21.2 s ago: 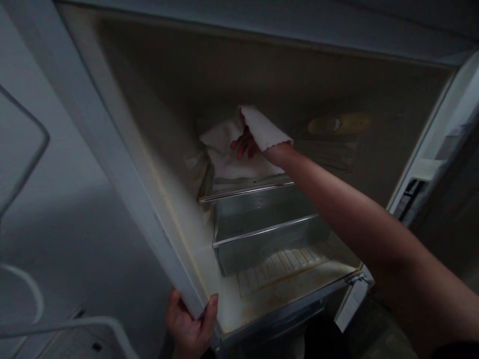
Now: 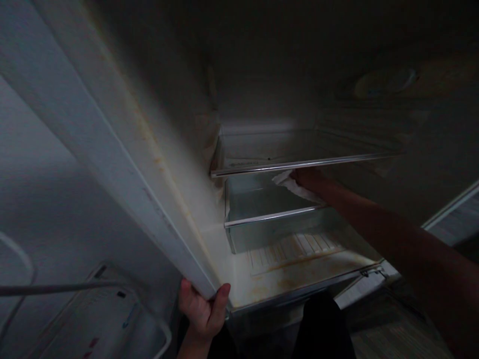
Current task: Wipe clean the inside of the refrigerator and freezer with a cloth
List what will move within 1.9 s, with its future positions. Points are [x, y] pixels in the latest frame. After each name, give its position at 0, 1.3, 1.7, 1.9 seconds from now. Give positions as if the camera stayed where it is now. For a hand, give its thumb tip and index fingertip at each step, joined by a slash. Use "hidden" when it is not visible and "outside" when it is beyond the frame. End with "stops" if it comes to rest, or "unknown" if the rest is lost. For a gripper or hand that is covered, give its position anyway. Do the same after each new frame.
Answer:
white cleaning cloth: [296, 184] [305, 177] [276, 187] [249, 203]
left hand: [223, 280]/[185, 285] [223, 280]/[184, 276] [225, 279]/[188, 276] [226, 278]/[188, 280]
right hand: [289, 174]/[292, 173] [298, 169]/[299, 164] [262, 185]/[267, 175] [226, 204]/[227, 192]

